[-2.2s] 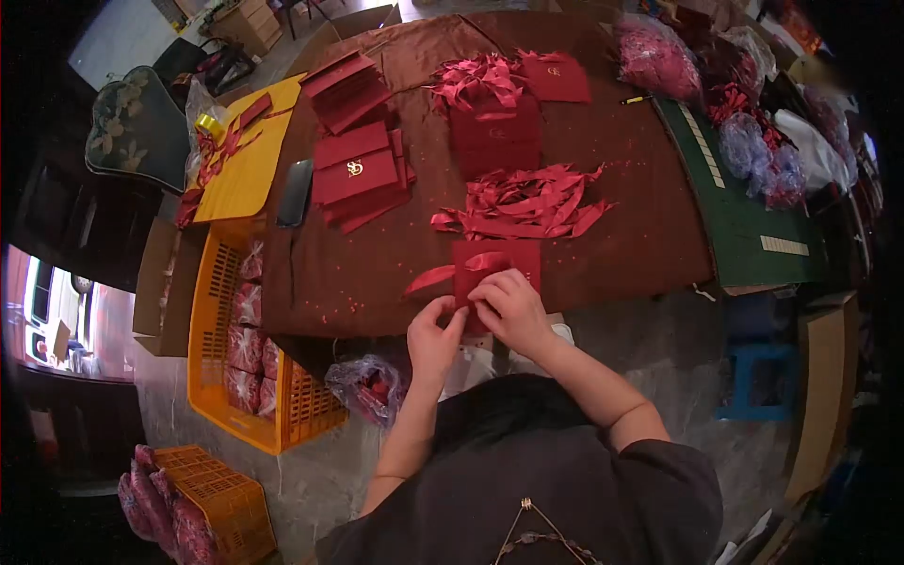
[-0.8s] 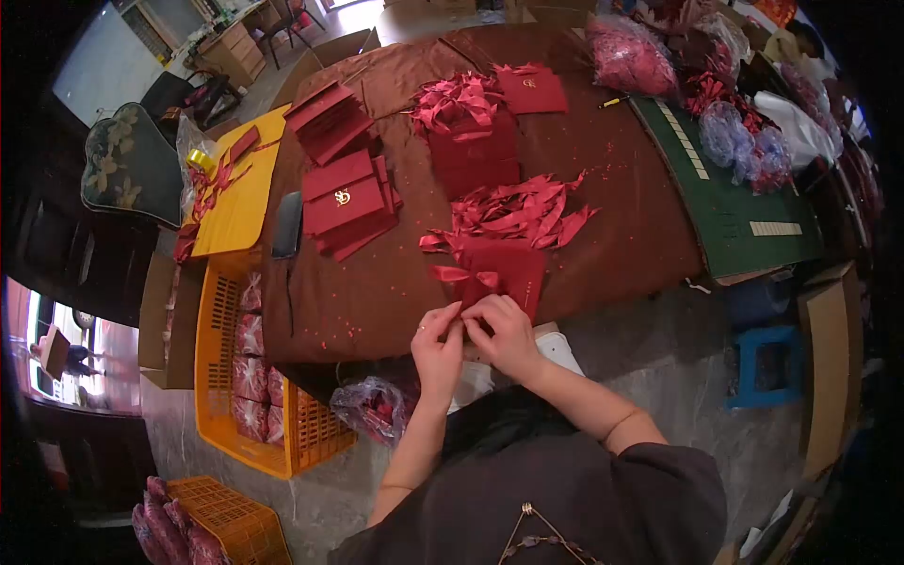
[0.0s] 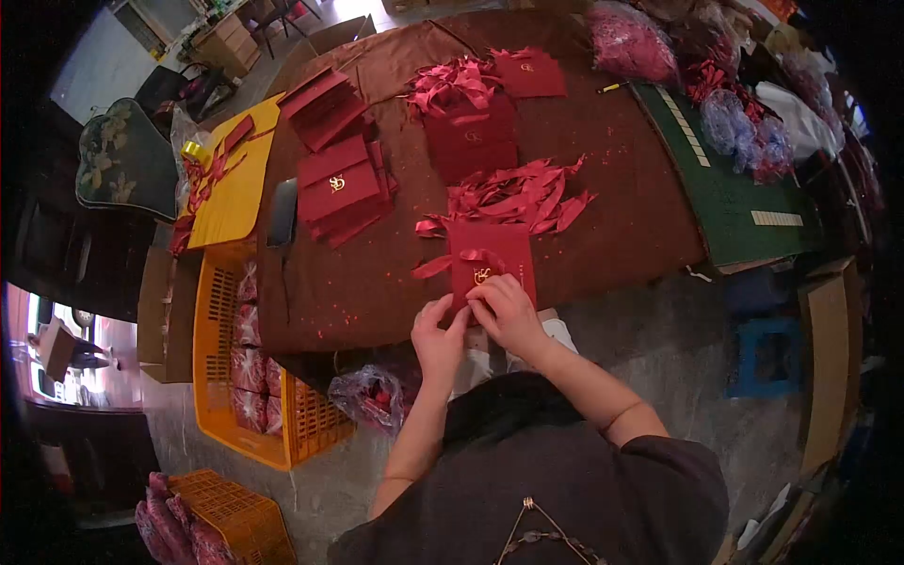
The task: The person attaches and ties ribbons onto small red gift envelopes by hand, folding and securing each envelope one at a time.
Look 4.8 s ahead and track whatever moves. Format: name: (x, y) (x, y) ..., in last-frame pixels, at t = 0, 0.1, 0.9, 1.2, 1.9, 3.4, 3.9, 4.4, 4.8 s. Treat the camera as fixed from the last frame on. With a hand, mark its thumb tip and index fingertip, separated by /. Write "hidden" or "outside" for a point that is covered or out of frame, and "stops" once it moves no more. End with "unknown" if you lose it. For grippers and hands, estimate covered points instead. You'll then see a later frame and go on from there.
red gift envelope with gold logo: (492, 264) (493, 265) (482, 263) (492, 257) (478, 260) (504, 288) (494, 297) (488, 298) (479, 310)
red satin ribbon: (452, 261) (453, 260) (445, 266) (452, 259) (448, 266) (431, 280) (447, 263) (444, 265) (437, 270)
red satin ribbon: hidden hidden hidden hidden hidden hidden (573, 210) (539, 226) (544, 256)
left hand: (461, 310)/(452, 298) (466, 311)/(454, 298) (468, 320)/(458, 297) (469, 316)/(460, 300) (467, 322)/(458, 299) (476, 295)/(461, 276) (468, 289)/(452, 277) (454, 290)/(442, 275) (453, 297)/(443, 276)
right hand: (474, 303)/(475, 297) (472, 306)/(473, 297) (469, 306)/(470, 301) (476, 302)/(477, 294) (472, 308)/(473, 296) (517, 269)/(524, 245) (587, 202)/(590, 196) (554, 234)/(554, 226) (470, 281)/(475, 276)

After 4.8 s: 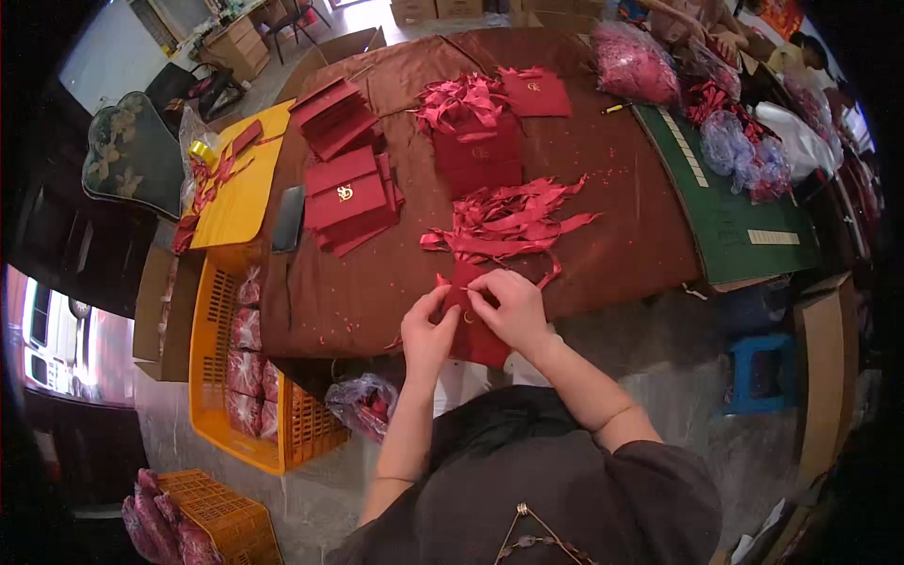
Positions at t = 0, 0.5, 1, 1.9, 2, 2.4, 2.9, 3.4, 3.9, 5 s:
red gift envelope with gold logo: (480, 322) (485, 321) (480, 315) (486, 320) (483, 320) (489, 295) (490, 300) (491, 296) (490, 294) (489, 283)
red satin ribbon: (441, 282) (441, 284) (439, 296) (438, 290) (435, 291) (427, 308) (434, 271) (435, 272) (434, 272) hidden
red satin ribbon: (545, 271) (545, 276) (542, 284) (481, 300) (479, 300) (467, 276) (475, 281) (466, 283) (459, 281) (460, 288)
left hand: (455, 309)/(446, 288) (462, 307)/(452, 288) (468, 319)/(460, 295) (452, 308)/(452, 300) (442, 307)/(443, 300) (409, 298)/(389, 289) (470, 325)/(440, 314) (464, 324)/(440, 313) (449, 320)/(442, 313) (449, 331)/(449, 316)
right hand: (473, 294)/(478, 289) (472, 295)/(476, 290) (473, 303)/(475, 297) (484, 284)/(485, 278) (484, 280)/(486, 279) (490, 258)/(495, 251) (535, 264)/(553, 265) (485, 305)/(484, 297) (465, 314)/(465, 307) (468, 328)/(478, 313)

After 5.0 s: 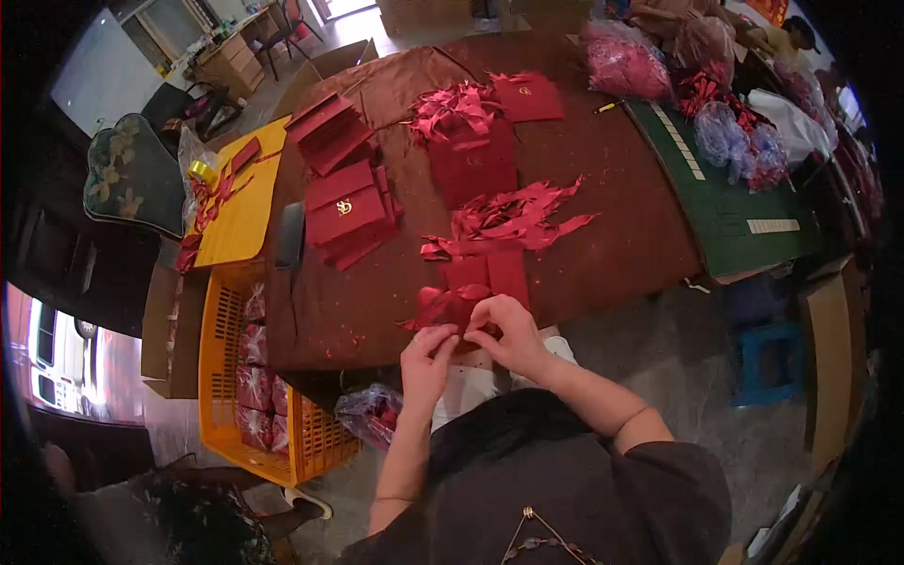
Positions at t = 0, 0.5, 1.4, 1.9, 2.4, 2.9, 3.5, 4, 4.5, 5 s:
red gift envelope with gold logo: (487, 290) (509, 336) (563, 69) (526, 95) stops
red satin ribbon: (460, 295) (523, 358) hidden hidden hidden hidden hidden hidden hidden hidden
red gift envelope with gold logo: (343, 202) (343, 202) (343, 202) (343, 202) (343, 202) (337, 199) (373, 240) (426, 264) (422, 273) (430, 275)
red satin ribbon: hidden hidden hidden hidden (567, 197) (595, 161) (445, 257) (478, 317) (488, 316) (425, 257)
left hand: (453, 339)/(452, 323) (472, 371)/(484, 360) (409, 320)/(401, 306) (419, 323)/(416, 311) (360, 275)/(356, 262) (375, 226)/(368, 192) (329, 231)/(325, 215) (416, 257)/(396, 234) (406, 253)/(389, 243) (411, 264)/(406, 254)
right hand: (470, 334)/(479, 319) (489, 305)/(484, 265) (589, 72)/(588, 69) (549, 96)/(560, 89) (571, 179)/(582, 182) (621, 120)/(609, 108) (465, 248)/(455, 242) (463, 259)/(456, 257) (470, 250)/(467, 240) (434, 261)/(432, 252)

